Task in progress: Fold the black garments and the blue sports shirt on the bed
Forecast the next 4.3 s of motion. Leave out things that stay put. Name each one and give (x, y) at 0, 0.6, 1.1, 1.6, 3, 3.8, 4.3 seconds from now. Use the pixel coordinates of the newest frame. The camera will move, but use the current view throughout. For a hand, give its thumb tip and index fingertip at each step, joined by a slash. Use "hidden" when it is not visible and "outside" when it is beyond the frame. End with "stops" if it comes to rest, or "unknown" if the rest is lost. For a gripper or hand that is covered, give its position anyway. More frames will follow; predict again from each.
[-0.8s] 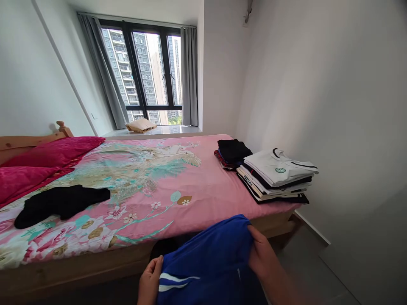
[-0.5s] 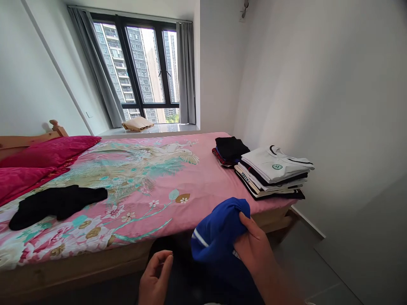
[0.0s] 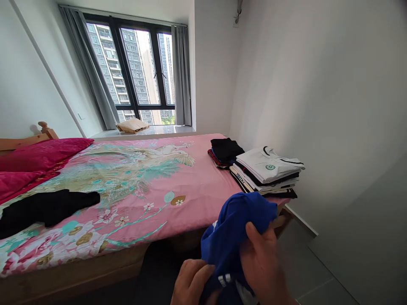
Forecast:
blue sports shorts with white stripes: (234, 237) (197, 254) (190, 258) (183, 261) (192, 267) (186, 262) (183, 259)
left hand: (216, 284)/(216, 269) (180, 257)/(172, 251) (176, 232)/(165, 221) (157, 234)/(149, 222) unknown
right hand: (250, 221)/(248, 201) (223, 222)/(217, 219) (203, 291)/(199, 269) (218, 244)/(213, 242) outside unknown

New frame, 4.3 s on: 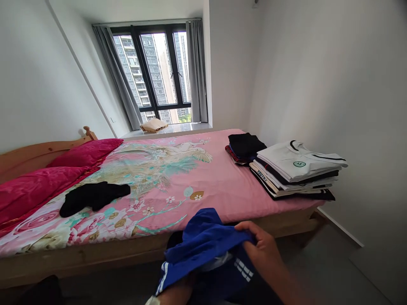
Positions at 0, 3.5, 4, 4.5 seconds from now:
blue sports shorts with white stripes: (205, 250) hidden (182, 291) (179, 287)

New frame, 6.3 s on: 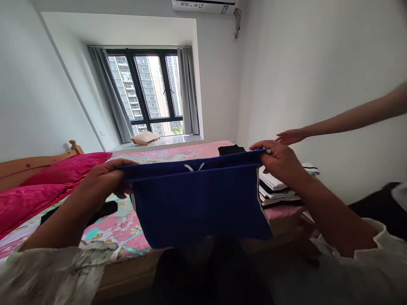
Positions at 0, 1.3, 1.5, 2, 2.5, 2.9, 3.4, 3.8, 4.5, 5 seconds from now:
blue sports shorts with white stripes: (198, 199) (187, 182) (184, 155) (192, 210) (193, 214) (191, 213) (192, 201) (193, 197) (192, 210) (192, 216)
right hand: (262, 156)/(251, 149) (227, 140)/(227, 139) (227, 142)/(227, 138) (238, 231)/(228, 225) (242, 234)/(231, 229) (219, 209)/(213, 207) (214, 208)/(211, 201) (216, 207)/(211, 200) (216, 207)/(212, 201) (217, 210)/(215, 205)

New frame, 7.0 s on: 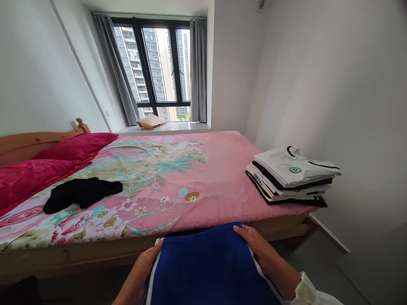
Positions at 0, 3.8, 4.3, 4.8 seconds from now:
blue sports shorts with white stripes: (207, 267) (251, 230) (257, 237) (248, 238)

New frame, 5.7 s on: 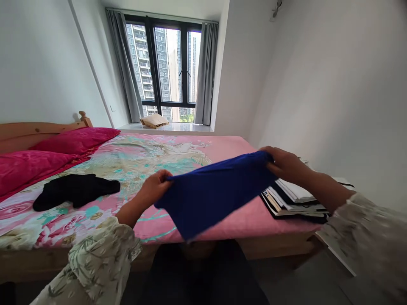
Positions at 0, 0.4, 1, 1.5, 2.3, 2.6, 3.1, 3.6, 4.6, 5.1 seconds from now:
blue sports shorts with white stripes: (213, 191) (192, 181) (194, 205) (198, 207) (199, 210) (198, 208) (200, 207) (222, 208) (193, 212) (195, 215)
left hand: (174, 183)/(172, 181) (168, 205)/(172, 202) (168, 233)/(173, 224) (168, 236)/(175, 229) (152, 228)/(156, 217) (166, 236)/(174, 226) (167, 235)/(177, 224) (191, 234)/(197, 236) (176, 237)/(177, 229) (192, 202)/(188, 191)
right hand: (267, 163)/(259, 155) (244, 195)/(234, 191) (233, 209)/(238, 217) (235, 204)/(235, 204) (235, 205)/(235, 208) (234, 202)/(233, 208) unknown

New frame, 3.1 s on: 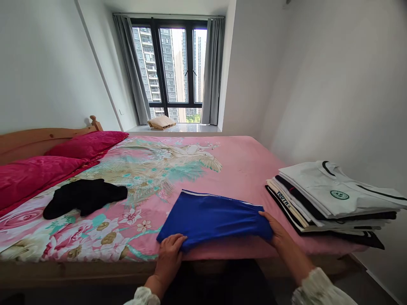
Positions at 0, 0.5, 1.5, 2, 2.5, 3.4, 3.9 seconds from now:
blue sports shorts with white stripes: (213, 219) (243, 231) (205, 225) (207, 227) stops
left hand: (177, 252)/(188, 239) (205, 260)/(212, 259) (186, 255)/(187, 245) (203, 212)/(199, 199) (202, 198)/(203, 190) (207, 202)/(211, 200) (204, 202)/(203, 200)

